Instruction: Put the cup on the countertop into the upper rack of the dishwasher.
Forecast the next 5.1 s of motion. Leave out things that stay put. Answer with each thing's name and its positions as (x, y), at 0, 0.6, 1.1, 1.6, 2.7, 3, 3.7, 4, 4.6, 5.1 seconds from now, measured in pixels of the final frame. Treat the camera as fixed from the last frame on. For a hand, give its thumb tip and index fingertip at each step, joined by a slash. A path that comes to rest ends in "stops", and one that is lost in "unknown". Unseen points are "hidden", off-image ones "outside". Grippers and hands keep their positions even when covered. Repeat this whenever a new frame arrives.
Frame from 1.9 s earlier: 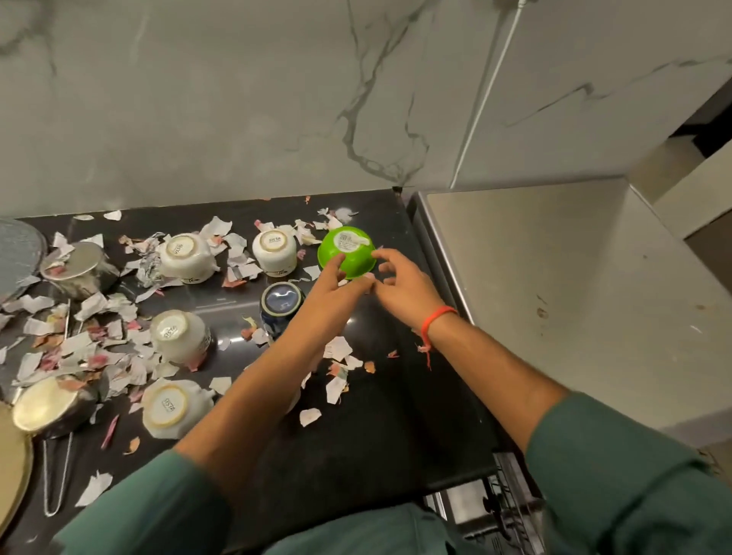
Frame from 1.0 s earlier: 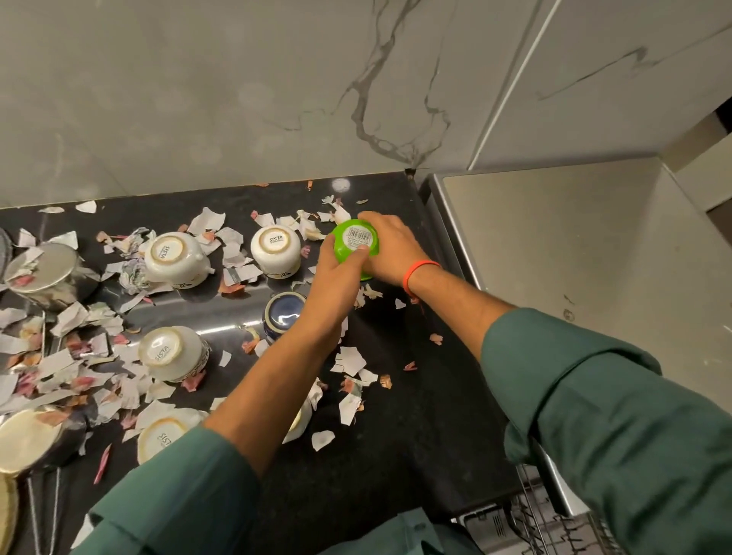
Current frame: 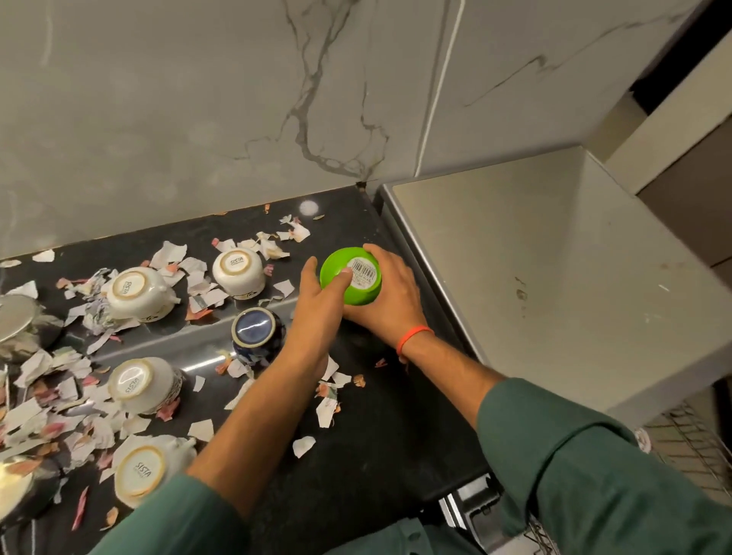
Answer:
green plastic cup: (351, 276) (459, 319) (598, 402) (714, 485) (652, 428) (613, 390) (595, 379) (579, 384) (608, 392) (603, 393)
left hand: (348, 268)/(315, 253) (458, 312)/(455, 296) (574, 379)/(582, 375) (697, 454)/(719, 462) (683, 435)/(656, 419) (648, 410)/(623, 399) (608, 417)/(583, 403) (609, 421)/(585, 407) (639, 415)/(612, 401) outside/(706, 456)
right hand: (336, 305)/(364, 248) (440, 353)/(484, 292) (592, 438)/(648, 375) (708, 517)/outside (636, 438)/(672, 424) (615, 400)/(635, 385) (590, 387)/(620, 373) (580, 391)/(609, 372) (619, 412)/(637, 404) outside

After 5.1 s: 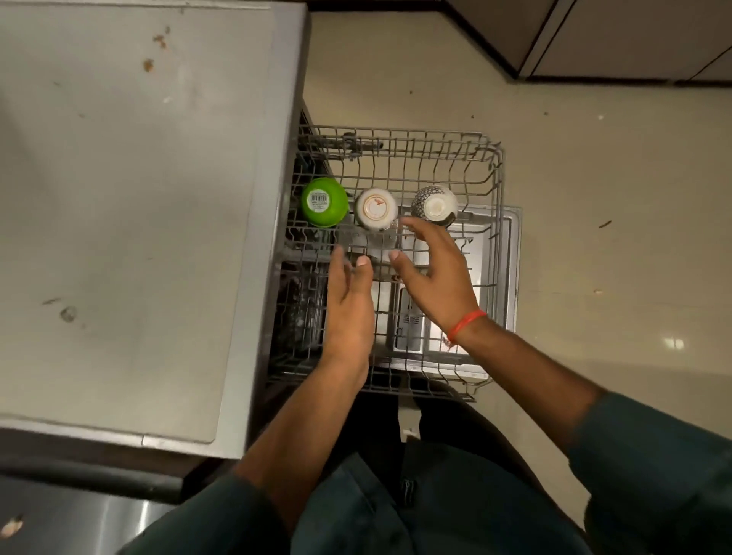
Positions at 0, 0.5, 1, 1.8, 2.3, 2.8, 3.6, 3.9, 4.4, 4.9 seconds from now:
white fluted teacup: hidden hidden outside outside outside outside outside outside outside (321, 502)
white fluted teacup: outside outside outside outside outside outside outside outside (212, 545) (402, 415)
left hand: (365, 256)/(339, 239) (317, 374)/(270, 315) outside outside outside outside outside outside outside (362, 550)/(305, 499)
right hand: (394, 253)/(402, 220) (349, 310)/(348, 255) outside outside outside outside outside outside outside (381, 482)/(379, 407)

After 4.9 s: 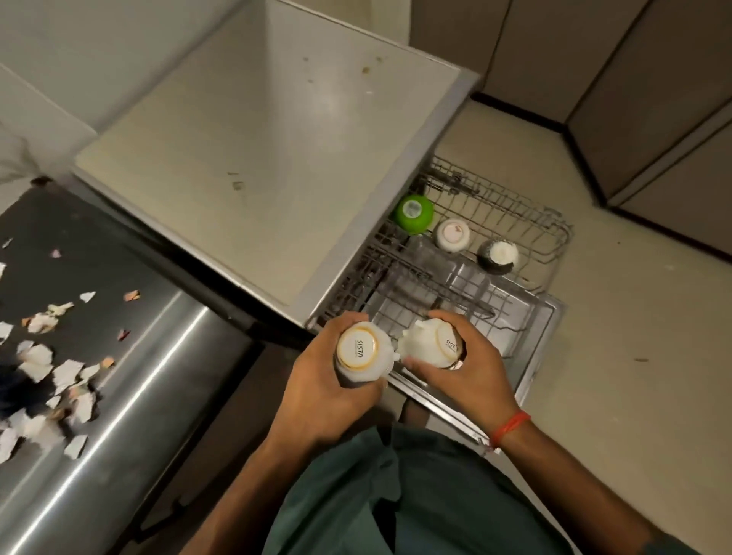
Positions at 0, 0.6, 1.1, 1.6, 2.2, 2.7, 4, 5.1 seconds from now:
white fluted teacup: (364, 352) (410, 323) (412, 317) (415, 295) (421, 295) (433, 293) (436, 299) hidden
white fluted teacup: (432, 343) (464, 335) (471, 336) (472, 316) (467, 322) (468, 321) (470, 317) hidden
left hand: (386, 381)/(371, 323) (422, 349)/(417, 307) (412, 337)/(417, 302) (418, 310)/(416, 280) (425, 310)/(421, 281) (431, 310)/(435, 281) (427, 332)/(425, 292) (324, 334)/(283, 278)
right hand: (405, 367)/(427, 317) (441, 345)/(466, 325) (456, 343)/(479, 323) (459, 322)/(478, 304) (461, 334)/(474, 309) (460, 337)/(477, 306) (458, 322)/(484, 302) (367, 294)/(396, 235)

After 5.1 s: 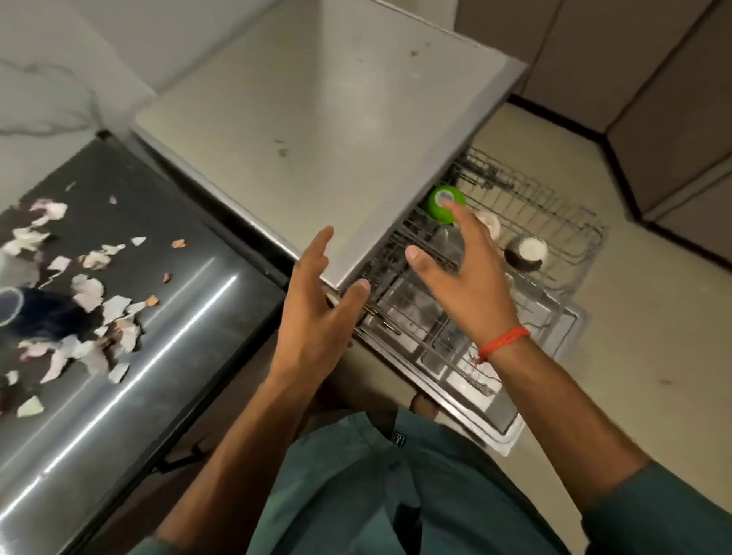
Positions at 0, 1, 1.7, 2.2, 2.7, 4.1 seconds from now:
dark blue cup: (34, 314) (34, 314) (24, 312) (22, 305) (31, 284) (336, 284)
wide white teacup with gold ring: hidden outside outside outside outside (206, 281)
left hand: (366, 279)/(332, 224) outside outside outside outside (240, 307)/(212, 251)
right hand: (409, 248)/(442, 197) (18, 332)/(1, 265) outside (10, 341)/outside (10, 326)/outside (305, 316)/(330, 259)

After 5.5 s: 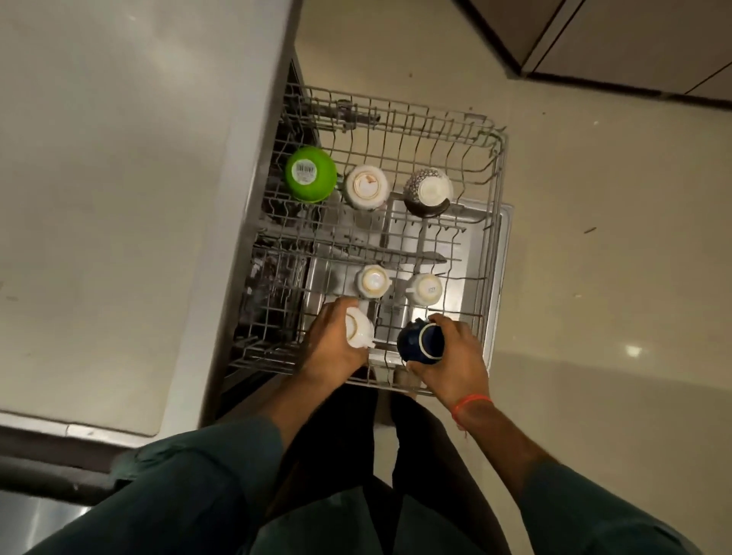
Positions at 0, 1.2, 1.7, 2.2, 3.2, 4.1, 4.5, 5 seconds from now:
dark blue cup: (421, 342) (400, 328) (406, 331) stops
left hand: (364, 353)/(358, 306) (363, 348)/(351, 300) (357, 353)/(348, 300) (371, 384)/(336, 329) outside outside outside outside
right hand: (410, 365)/(430, 319) (401, 357)/(406, 303) (400, 358)/(413, 300) (413, 369)/(439, 309) outside outside outside outside

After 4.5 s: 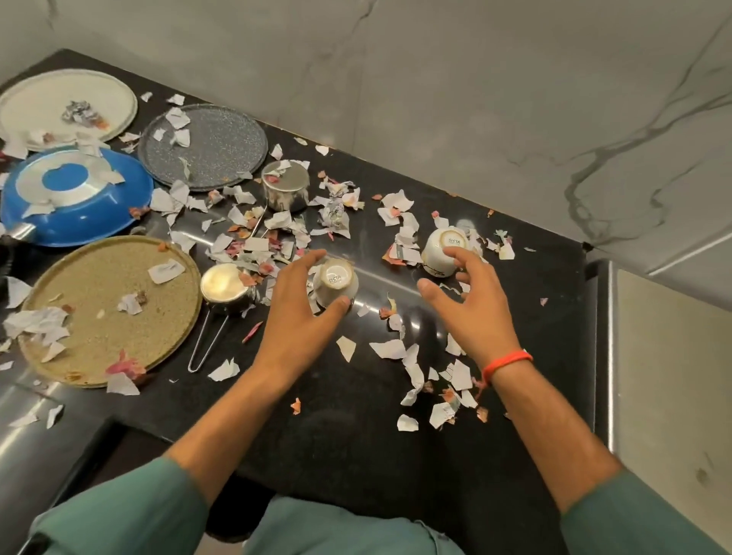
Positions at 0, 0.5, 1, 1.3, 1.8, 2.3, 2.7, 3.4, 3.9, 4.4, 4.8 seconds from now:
white teacup with patterned rim: (335, 283) (340, 281) (340, 282) (354, 294) (395, 330) (509, 444) outside outside outside outside outside
round white teacup with gold ring: (445, 251) (446, 249) (450, 252) (469, 295) (502, 378) (588, 510) outside outside outside outside outside
left hand: (347, 300)/(327, 253) (354, 299)/(341, 259) (352, 301)/(340, 258) (382, 312)/(357, 268) (432, 348)/(406, 310) (540, 486)/(532, 431) outside outside outside outside outside
right hand: (424, 281)/(445, 246) (428, 263)/(452, 227) (427, 264)/(456, 225) (440, 307)/(476, 266) (470, 392)/(516, 349) (552, 514)/(621, 477) outside outside outside outside outside

